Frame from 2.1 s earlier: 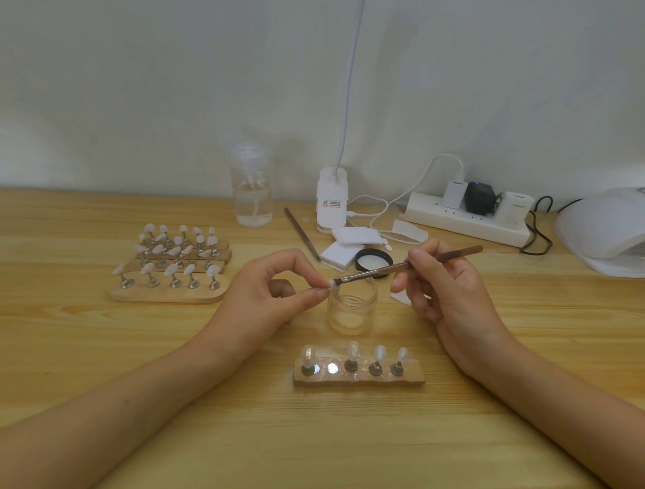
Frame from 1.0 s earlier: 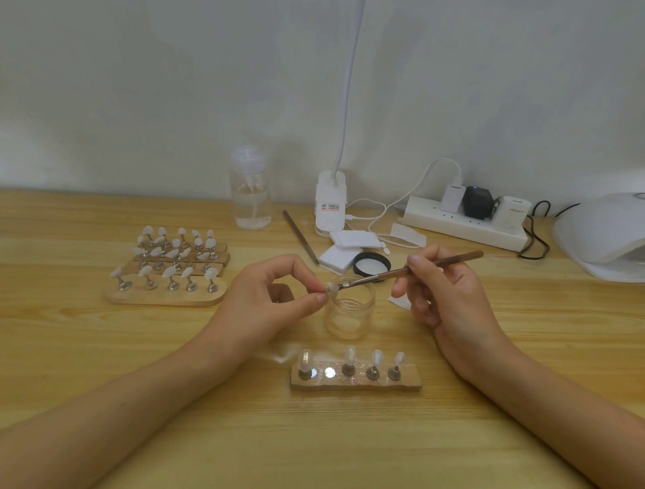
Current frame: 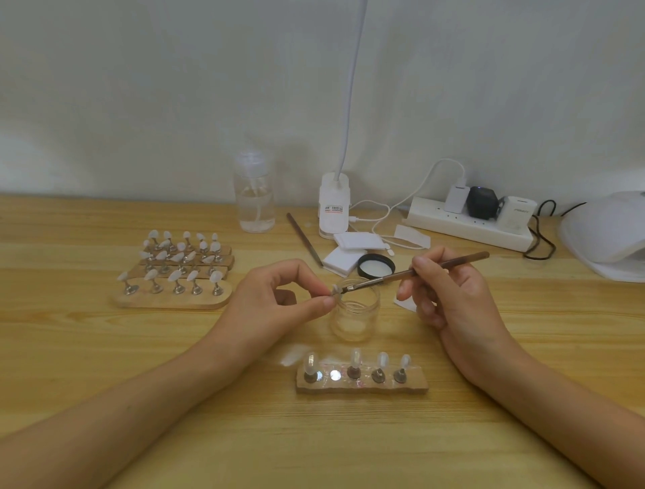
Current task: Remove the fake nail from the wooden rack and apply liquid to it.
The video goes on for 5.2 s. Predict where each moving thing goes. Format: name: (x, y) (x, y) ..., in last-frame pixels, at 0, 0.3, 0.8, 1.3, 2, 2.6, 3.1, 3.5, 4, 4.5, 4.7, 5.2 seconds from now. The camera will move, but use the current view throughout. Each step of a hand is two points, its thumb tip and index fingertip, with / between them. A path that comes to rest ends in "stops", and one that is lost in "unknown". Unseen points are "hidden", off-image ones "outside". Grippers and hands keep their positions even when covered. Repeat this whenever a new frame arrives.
fake nail on metal stand: (337, 291) (336, 292) (337, 293) (336, 292) (323, 276) (336, 288) (336, 291) stops
left hand: (339, 301)/(329, 297) (340, 302)/(329, 298) (339, 302)/(327, 299) (338, 301)/(325, 299) (316, 278)/(323, 281) (329, 289)/(329, 291) (330, 291)/(331, 294) (331, 292)/(331, 294) (331, 292)/(331, 294) (335, 295)/(326, 297) (335, 295)/(326, 299) (337, 300)/(333, 299)

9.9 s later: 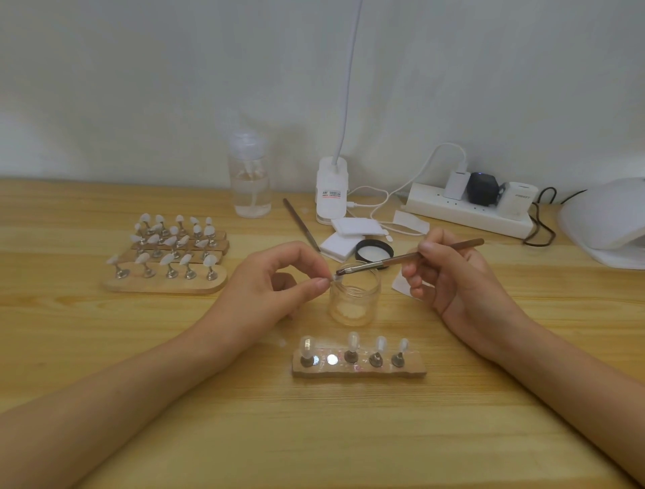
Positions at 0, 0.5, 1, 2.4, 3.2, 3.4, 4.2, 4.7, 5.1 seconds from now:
brown-handled nail brush: (409, 257) (410, 258) (409, 258) (418, 259) (418, 258) (419, 258) (460, 254) (470, 238) (417, 257)
right hand: (421, 245)/(425, 254) (416, 243)/(425, 256) (415, 246)/(424, 257) (420, 245)/(429, 255) (417, 246)/(428, 254) (418, 246)/(428, 254) (454, 245)/(465, 239) (469, 228)/(477, 231) (434, 241)/(434, 259)

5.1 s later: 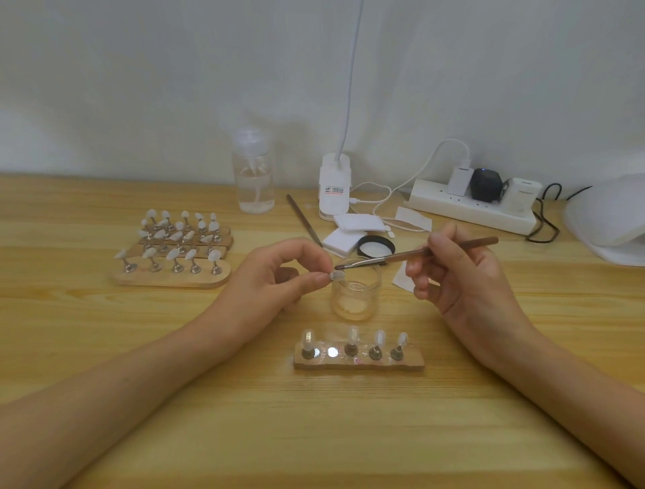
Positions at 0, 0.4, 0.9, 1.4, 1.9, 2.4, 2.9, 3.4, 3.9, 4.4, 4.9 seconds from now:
brown-handled nail brush: (416, 253) (428, 256) (429, 256) (442, 251) (438, 250) (437, 250) (439, 250) (439, 250) (438, 250) (437, 252) (399, 276)
fake nail on metal stand: (337, 274) (337, 273) (334, 270) (295, 237) (334, 304) (337, 342) (330, 346) (324, 348) stops
fake nail on metal stand: (308, 345) (308, 345) (308, 345) (308, 345) (308, 345) (308, 345) (308, 345) (308, 345) (302, 347) (300, 341) (305, 312)
left hand: (331, 278)/(333, 277) (331, 277)/(333, 275) (333, 273)/(332, 273) (307, 245)/(305, 242) (355, 311)/(342, 302) (341, 348)/(339, 343) (330, 364)/(334, 341) (319, 381)/(333, 332) (309, 371)/(315, 345) (306, 343)/(303, 340) (308, 312)/(304, 305)
right hand: (433, 237)/(433, 255) (434, 234)/(441, 255) (433, 238)/(441, 254) (446, 232)/(457, 248) (446, 231)/(452, 249) (445, 231)/(452, 247) (446, 231)/(453, 248) (445, 231)/(454, 249) (443, 232)/(453, 250) (442, 230)/(453, 251) (408, 253)/(414, 273)

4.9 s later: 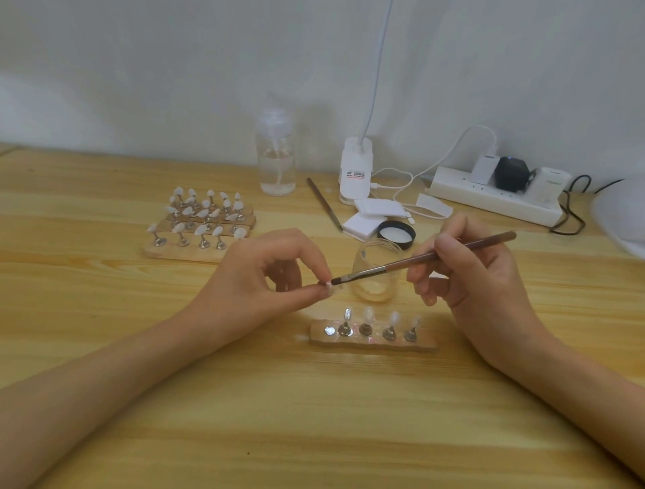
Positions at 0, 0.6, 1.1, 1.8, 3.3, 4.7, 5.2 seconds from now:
brown-handled nail brush: (423, 258) (424, 258) (431, 256) (420, 260) (485, 232) (390, 283) (382, 293)
fake nail on metal stand: (331, 288) (332, 286) (332, 282) (325, 282) (327, 322) (320, 327) (320, 327)
rectangular wooden nail rack: (373, 337) (373, 337) (373, 337) (373, 337) (373, 337) (362, 341) (359, 341)
left hand: (332, 289)/(328, 282) (332, 291)/(327, 286) (330, 289)/(322, 285) (327, 292)/(316, 288) (330, 346)/(332, 323) (323, 350)/(328, 321) (323, 340)/(318, 326)
right hand: (433, 236)/(439, 255) (429, 236)/(439, 256) (432, 233)/(444, 253) (430, 237)/(435, 252) (491, 211)/(495, 225) (358, 358)/(364, 316) (358, 333)/(366, 326)

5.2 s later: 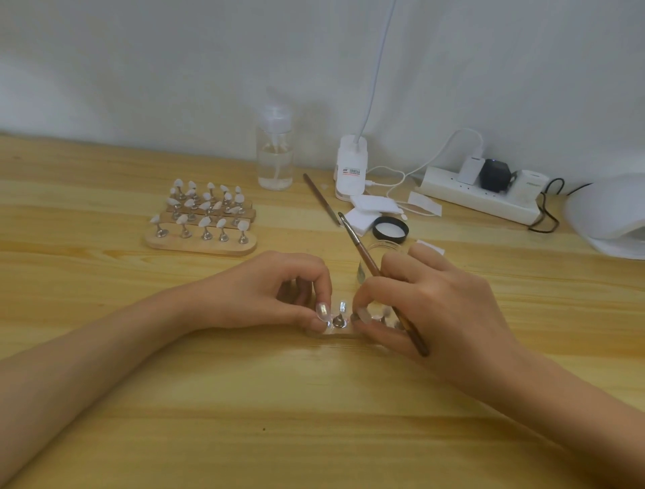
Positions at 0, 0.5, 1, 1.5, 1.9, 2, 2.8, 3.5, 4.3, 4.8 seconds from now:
brown-handled nail brush: (383, 283) (405, 261) (350, 226) (458, 230) (418, 241) (423, 239) (431, 219) (432, 222) (443, 230) (431, 233)
fake nail on metal stand: (361, 316) (370, 293) (319, 255) (344, 242) (343, 240) (340, 234) (340, 224) (344, 228) (352, 247) (352, 246)
left hand: (328, 327)/(323, 314) (317, 288)/(329, 280) (326, 257)/(324, 261) (350, 248)/(351, 250) (345, 245)/(346, 247) (343, 238)/(343, 241) (340, 230)/(339, 225) (342, 233)/(343, 229) (349, 251)/(350, 243) (350, 251)/(351, 246)
right hand: (360, 320)/(368, 313) (367, 296)/(374, 294) (319, 259)/(312, 251) (422, 276)/(428, 252) (376, 289)/(399, 266) (387, 283)/(402, 262) (414, 210)/(427, 219) (420, 215)/(429, 219) (449, 212)/(455, 227) (439, 217)/(447, 233)

